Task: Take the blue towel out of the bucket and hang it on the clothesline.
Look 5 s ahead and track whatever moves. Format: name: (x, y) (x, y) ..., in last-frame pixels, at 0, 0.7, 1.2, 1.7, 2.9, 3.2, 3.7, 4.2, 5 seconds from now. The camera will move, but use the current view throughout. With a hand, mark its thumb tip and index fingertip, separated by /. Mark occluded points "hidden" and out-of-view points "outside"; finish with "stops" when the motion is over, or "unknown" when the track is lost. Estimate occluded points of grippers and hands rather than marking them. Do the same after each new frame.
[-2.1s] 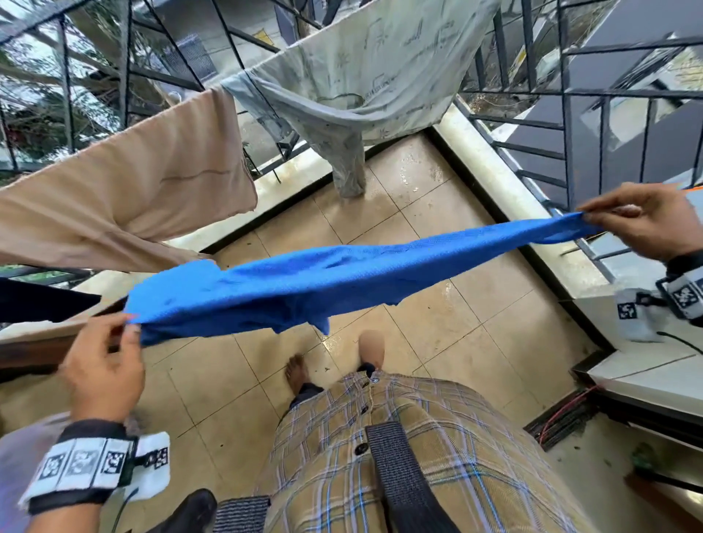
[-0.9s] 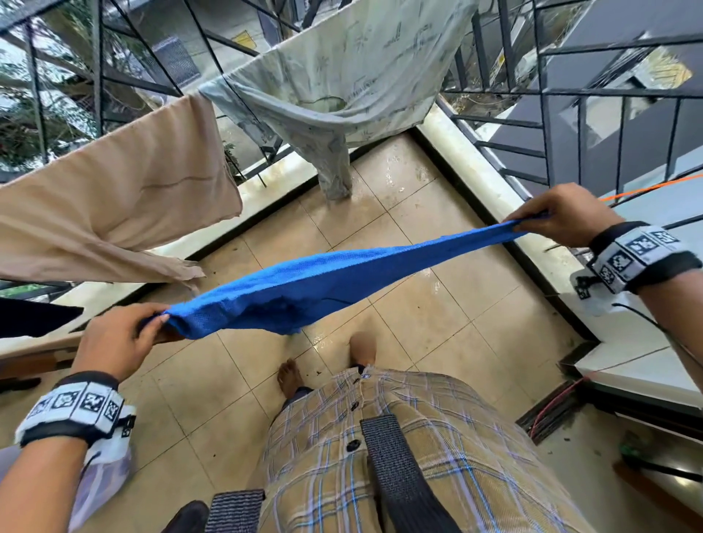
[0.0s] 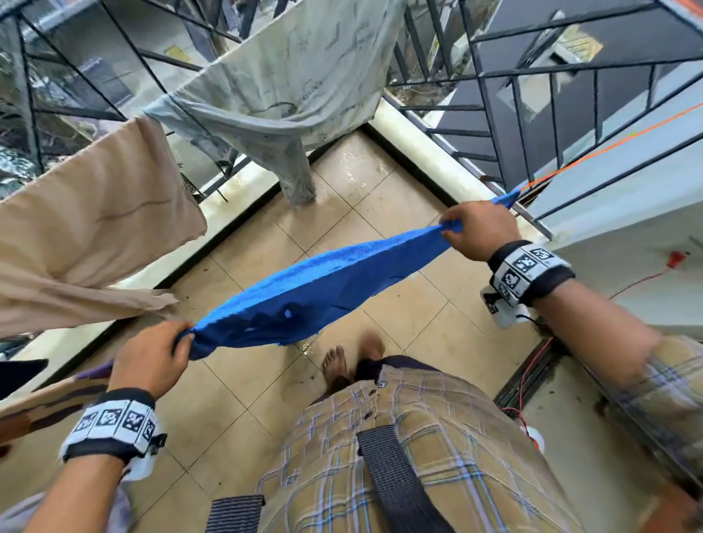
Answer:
blue towel: (335, 284) (557, 196) (691, 147) (701, 127) (669, 147) (690, 141) (685, 142) (676, 148) (676, 143)
left hand: (186, 343)/(189, 332) (375, 264)/(382, 259) (476, 216)/(481, 210) (471, 212)/(494, 206) (446, 225)/(443, 224) (467, 223)/(458, 222) (465, 222)/(458, 209) (460, 227)/(448, 222) (468, 216)/(453, 211)
right hand: (452, 230)/(445, 222) (698, 121)/(673, 119) outside outside outside outside outside outside outside

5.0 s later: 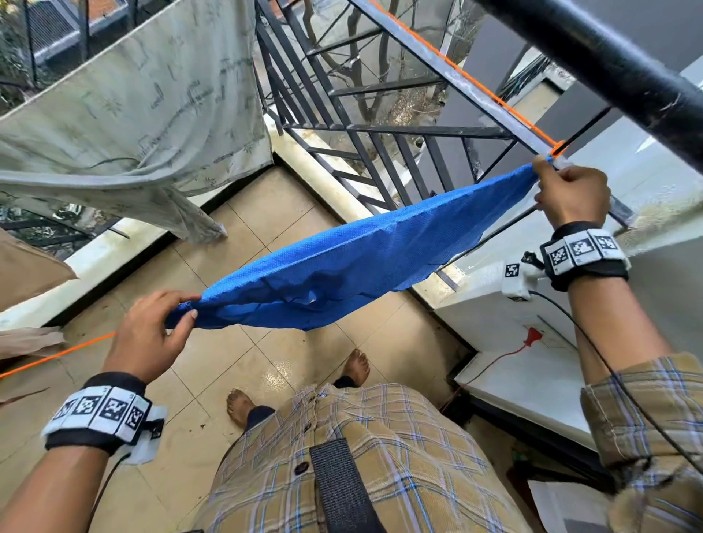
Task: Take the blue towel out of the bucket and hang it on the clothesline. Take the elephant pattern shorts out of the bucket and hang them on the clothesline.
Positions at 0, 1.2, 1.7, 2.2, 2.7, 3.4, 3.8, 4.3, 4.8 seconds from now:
blue towel: (362, 259) (325, 285) (275, 325) (275, 325) hidden hidden hidden hidden hidden
left hand: (192, 315)/(197, 302) (181, 329)/(190, 310) (10, 464)/(20, 449) outside outside outside outside outside outside
right hand: (543, 152)/(543, 188) (468, 204)/(477, 181) (114, 333)/(126, 325) outside outside outside outside outside outside

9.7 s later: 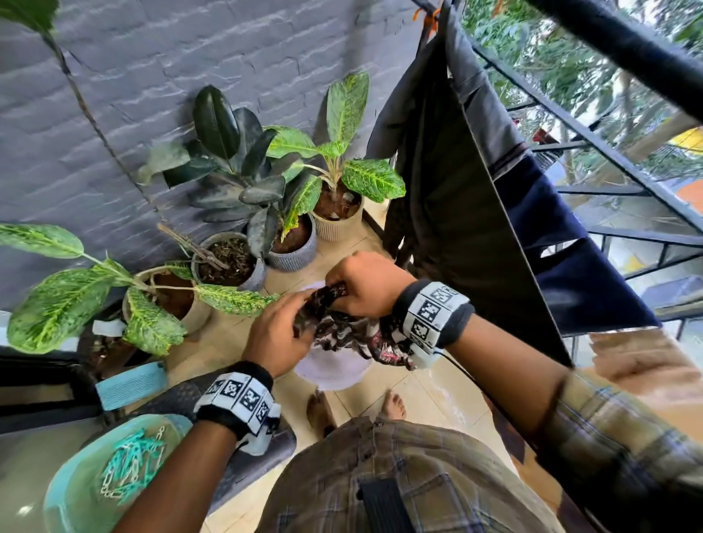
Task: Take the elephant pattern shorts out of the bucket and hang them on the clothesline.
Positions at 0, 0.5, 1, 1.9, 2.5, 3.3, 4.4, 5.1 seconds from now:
elephant pattern shorts: (346, 330) (348, 319) (336, 323) (347, 328) (335, 334) (324, 313) (356, 305) outside
left hand: (311, 330)/(315, 297) (329, 307)/(351, 297) (286, 335)/(296, 313) (338, 302)/(349, 279) (338, 305)/(327, 287) (305, 236)/(311, 243) (279, 216)/(276, 225) unknown
right hand: (331, 300)/(330, 288) (369, 325)/(371, 315) (363, 301)/(376, 296) (353, 326)/(355, 311) (326, 304)/(325, 295) (371, 324)/(369, 316) (458, 237)/(443, 231) unknown

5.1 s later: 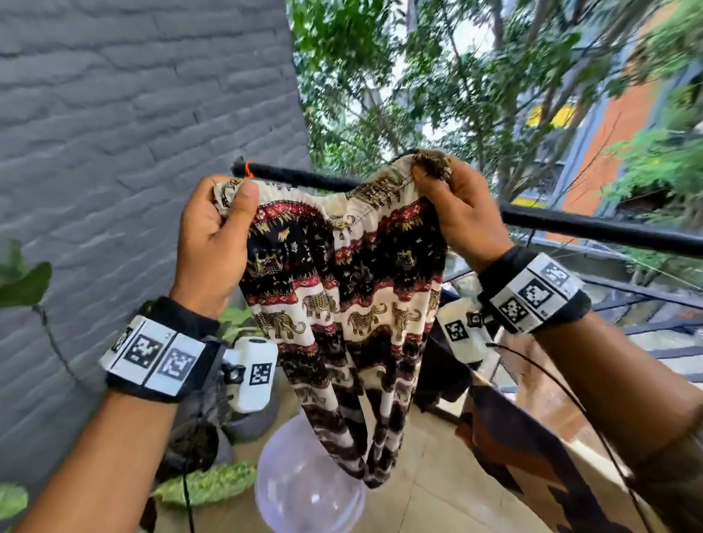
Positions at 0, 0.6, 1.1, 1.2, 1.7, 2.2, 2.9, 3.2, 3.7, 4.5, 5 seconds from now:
elephant pattern shorts: (341, 297) (513, 418) outside outside hidden hidden outside outside outside outside outside
left hand: (254, 178)/(258, 193) (425, 244)/(419, 254) (673, 508)/(634, 491) outside outside outside outside outside outside outside outside
right hand: (420, 170)/(410, 165) outside outside outside unknown

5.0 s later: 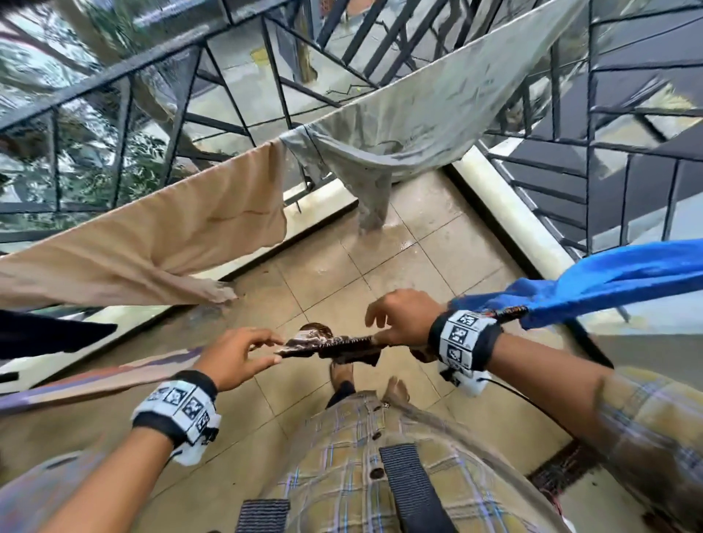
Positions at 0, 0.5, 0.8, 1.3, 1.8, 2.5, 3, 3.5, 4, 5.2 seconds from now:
elephant pattern shorts: (346, 346) (346, 337) (347, 338) (410, 333) (421, 320) (437, 312) (423, 318) (419, 330) (426, 317) (437, 322)
left hand: (279, 362)/(282, 349) (237, 362)/(245, 363) (219, 366)/(226, 364) (354, 328)/(357, 323) (415, 334)/(413, 329) (372, 298)/(373, 301) (412, 320)/(406, 311) (399, 331)/(396, 332) (419, 343)/(413, 325) (410, 340)/(415, 328)
right hand: (371, 337)/(366, 323) (392, 329)/(387, 326) (404, 329)/(395, 326) (513, 313)/(503, 303) (525, 309)/(516, 306) (549, 279)/(548, 280) (527, 288)/(532, 285) (550, 309)/(548, 308) (530, 318)/(522, 300) (545, 310)/(540, 307)

